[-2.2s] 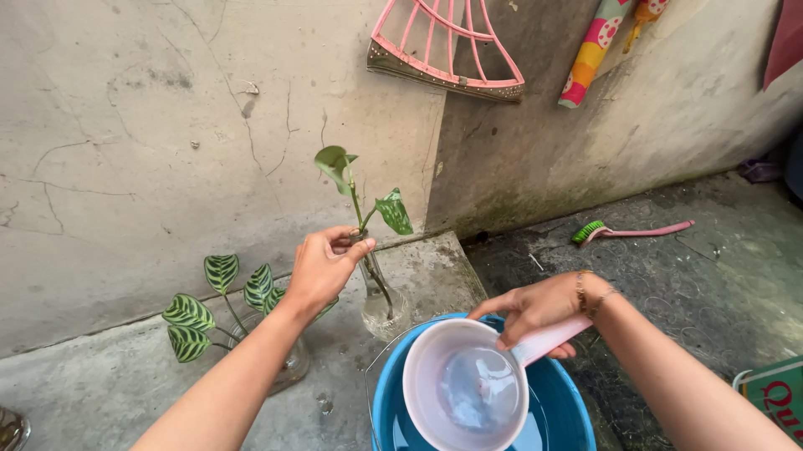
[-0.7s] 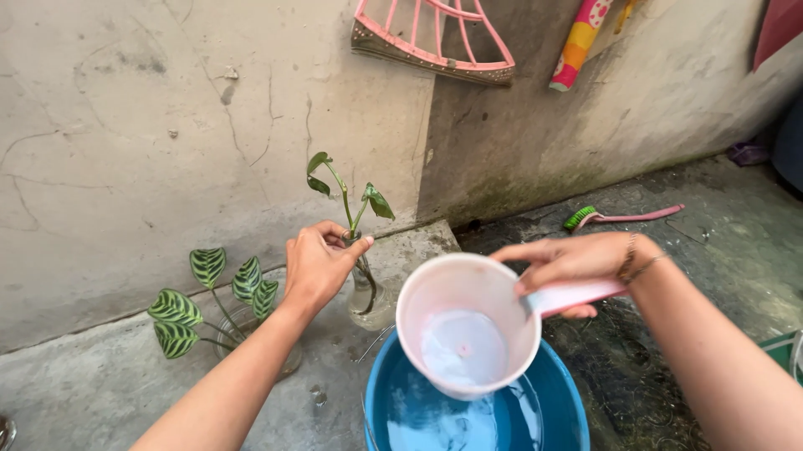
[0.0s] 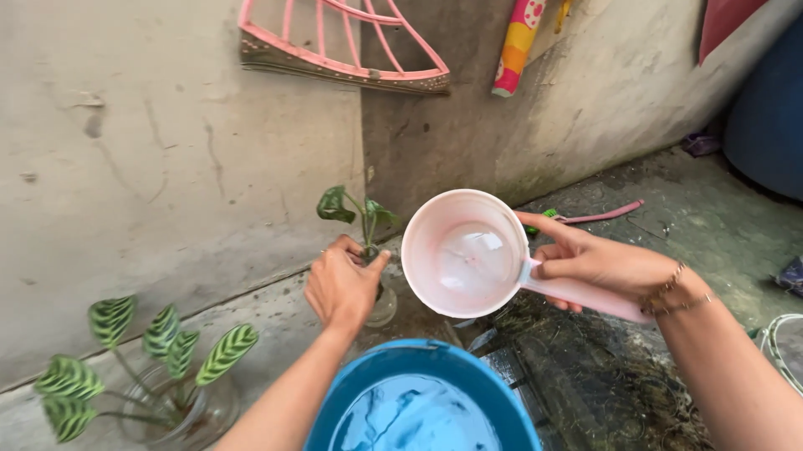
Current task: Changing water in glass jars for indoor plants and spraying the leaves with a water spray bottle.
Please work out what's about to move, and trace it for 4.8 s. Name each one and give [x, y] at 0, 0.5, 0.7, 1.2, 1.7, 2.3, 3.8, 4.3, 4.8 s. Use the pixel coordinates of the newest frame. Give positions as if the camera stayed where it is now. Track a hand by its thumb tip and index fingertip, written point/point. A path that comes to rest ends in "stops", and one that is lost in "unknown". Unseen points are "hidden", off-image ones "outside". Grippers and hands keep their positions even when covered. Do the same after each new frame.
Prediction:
small glass vase with green-leaf cutting: [375, 286] [434, 272] [449, 276] [452, 279] [452, 280] [411, 268] [350, 299] [421, 258] [543, 267]
pink plastic water dipper: [467, 254] [494, 204] [495, 199] [494, 195] [492, 195] [502, 217] [408, 422] [430, 403] [430, 403]
left hand: [387, 256]/[359, 259] [444, 248]/[420, 252] [455, 248]/[432, 248] [458, 246]/[432, 250] [457, 247]/[432, 250] [420, 241]/[394, 236] [370, 280]/[344, 267] [433, 235]/[416, 234] [468, 234]/[463, 218]
right hand: [528, 269]/[504, 221] [528, 252]/[533, 179] [520, 246]/[533, 174] [518, 239]/[531, 172] [514, 240]/[529, 170] [545, 240]/[536, 207] [445, 376]/[418, 355] [414, 287]/[417, 245] [528, 264]/[542, 250]

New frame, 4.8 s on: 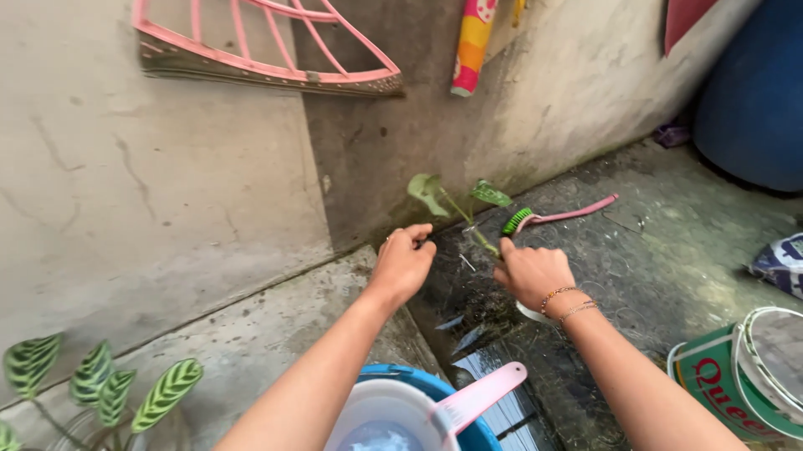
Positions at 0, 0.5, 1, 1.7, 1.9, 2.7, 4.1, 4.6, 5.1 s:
small glass vase with green-leaf cutting: [512, 273] [515, 273] [497, 267] [485, 276] [508, 293] [512, 300] [169, 355] outside outside
left hand: [431, 243]/[427, 226] [442, 266]/[437, 251] [423, 275]/[419, 260] [396, 279]/[395, 265] [404, 284]/[402, 270] [408, 290]/[407, 277] [139, 316]/[143, 288] outside outside
right hand: [497, 271]/[511, 256] [507, 275]/[522, 263] [481, 250]/[489, 253] [457, 257]/[479, 252] [485, 283]/[503, 274] [492, 295]/[507, 288] [144, 353]/[129, 307] outside outside

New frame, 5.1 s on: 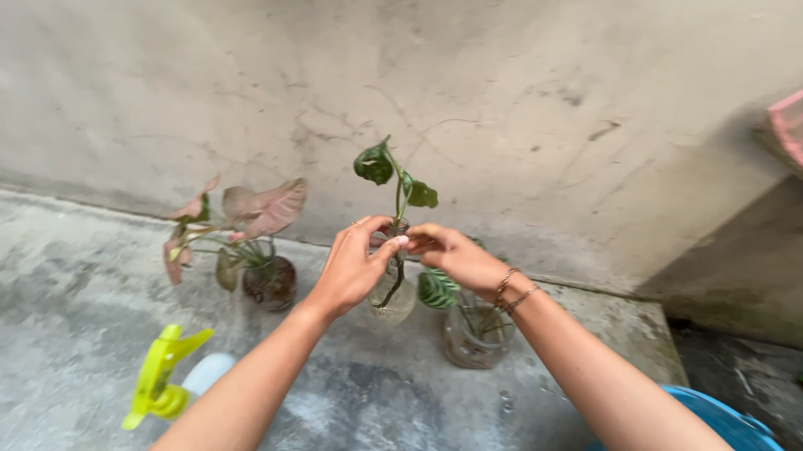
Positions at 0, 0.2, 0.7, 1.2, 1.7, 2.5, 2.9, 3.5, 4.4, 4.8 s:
small glass vase with green-leaf cutting: [394, 278] [368, 289] [340, 286] [333, 280] [349, 283] [369, 284] [360, 291] stops
left hand: [403, 239]/[399, 225] [377, 253]/[374, 240] [349, 271]/[344, 253] [338, 268]/[332, 252] [355, 268]/[350, 253] [379, 275]/[367, 260] [367, 279]/[370, 259] [346, 280]/[345, 254] [440, 315]/[416, 310] [458, 333]/[433, 315]
right hand: [424, 259]/[404, 237] [400, 254]/[379, 239] [372, 275]/[350, 255] [358, 280]/[342, 252] [373, 281]/[360, 253] [375, 305]/[385, 267] [402, 322]/[401, 281] [392, 320]/[384, 285] [509, 320]/[502, 287] [529, 350]/[523, 347]

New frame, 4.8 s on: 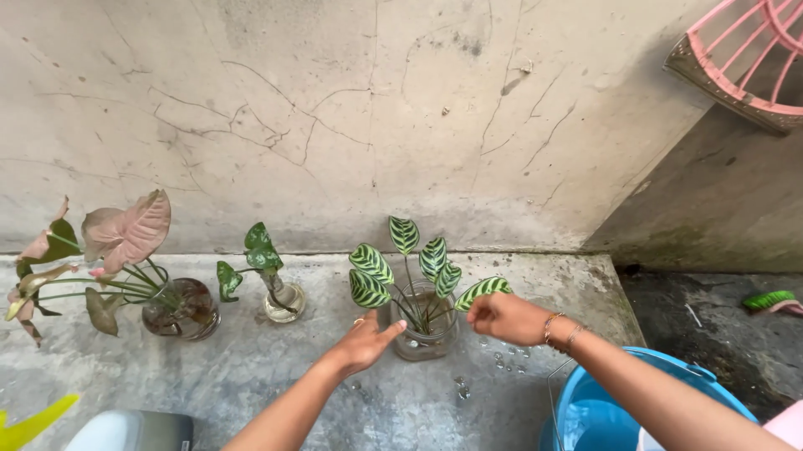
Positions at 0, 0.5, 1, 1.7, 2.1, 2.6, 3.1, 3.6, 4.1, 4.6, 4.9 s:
striped-leaf calathea plant: [414, 276] [424, 267] [422, 257] [419, 241] [422, 230] [449, 215] [492, 185] [514, 227] [482, 251] [477, 247] [474, 242]
left hand: [404, 322]/[380, 306] [425, 303]/[417, 286] [422, 309]/[413, 286] [428, 280]/[423, 280] [431, 266]/[434, 261] [433, 259]/[414, 235] [421, 267]/[399, 246] [417, 297]/[401, 278] [411, 304]/[396, 283] [411, 305]/[397, 287] [409, 311]/[391, 289]
right hand: [477, 326]/[472, 323] [449, 310]/[449, 285] [432, 294]/[426, 286] [442, 268]/[434, 258] [425, 291]/[425, 289] [438, 264]/[436, 268] [478, 246]/[484, 253] [489, 274]/[492, 281] [471, 302]/[474, 301] [463, 293]/[464, 292] [462, 294]/[470, 301]

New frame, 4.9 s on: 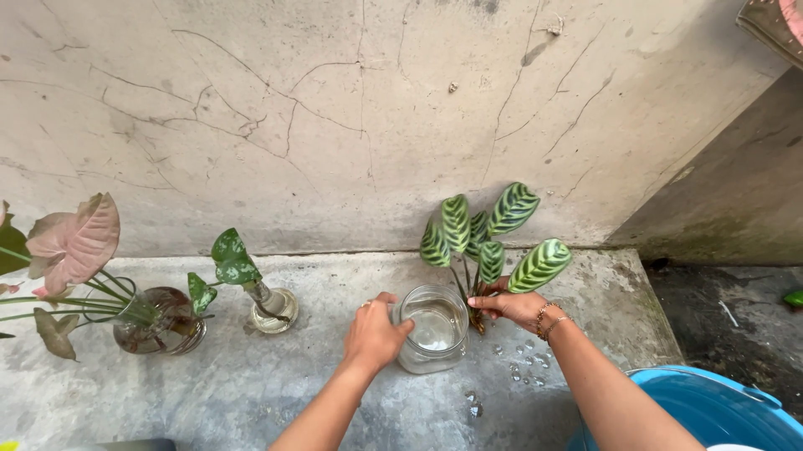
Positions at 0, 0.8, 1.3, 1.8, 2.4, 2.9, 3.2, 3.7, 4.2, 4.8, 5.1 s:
striped-leaf calathea plant: [483, 248] [452, 284] [410, 323] [375, 307] stops
wide-mouth clear glass jar: [432, 330] [374, 364] [311, 382] [316, 380] [458, 341] [671, 296] [719, 286] [714, 290] [757, 294] [726, 291] [721, 296]
left hand: [411, 324]/[391, 297] [349, 353]/[345, 334] [293, 367]/[282, 336] [302, 360]/[293, 344] [419, 300]/[400, 286] [571, 264]/[552, 260] [618, 258]/[601, 249] [648, 264]/[628, 270] [701, 257]/[677, 289] [633, 287]/[622, 292] [628, 294]/[613, 292]
right hand: [469, 301]/[478, 308] [446, 331]/[460, 330] [404, 364]/[411, 362] [415, 372]/[447, 361] [461, 410]/[486, 249] [606, 356]/[628, 242] [642, 349]/[674, 245] [665, 351]/[703, 260] [718, 345]/[749, 272] [706, 323]/[745, 269] [696, 320]/[732, 270]

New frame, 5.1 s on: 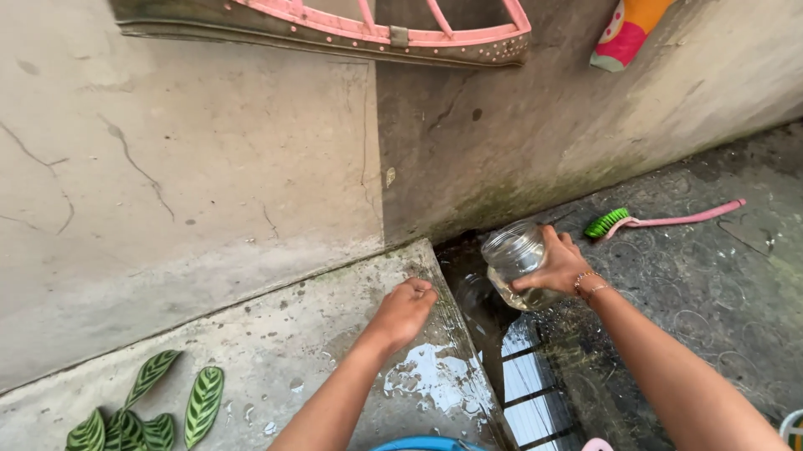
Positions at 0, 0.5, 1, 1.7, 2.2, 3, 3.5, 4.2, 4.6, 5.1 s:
wide-mouth clear glass jar: [521, 266] [522, 266] [525, 261] [513, 250] [510, 247] [489, 247] [435, 247] [387, 288] [348, 306] [317, 336]
left hand: [433, 292]/[427, 289] [435, 285]/[429, 278] [433, 289]/[425, 281] [432, 297]/[425, 286] [435, 299]/[429, 288] [429, 294]/[425, 291] [396, 261]/[398, 264] [374, 312]/[392, 302] [323, 335]/[314, 295] [290, 369]/[286, 311]
right hand: [514, 290]/[542, 222] [515, 292]/[537, 229] [521, 291]/[532, 230] [516, 285]/[518, 215] [527, 284]/[503, 217] [498, 294]/[502, 209] [433, 304]/[457, 200] [417, 380]/[423, 255] outside [465, 423]/[465, 397]

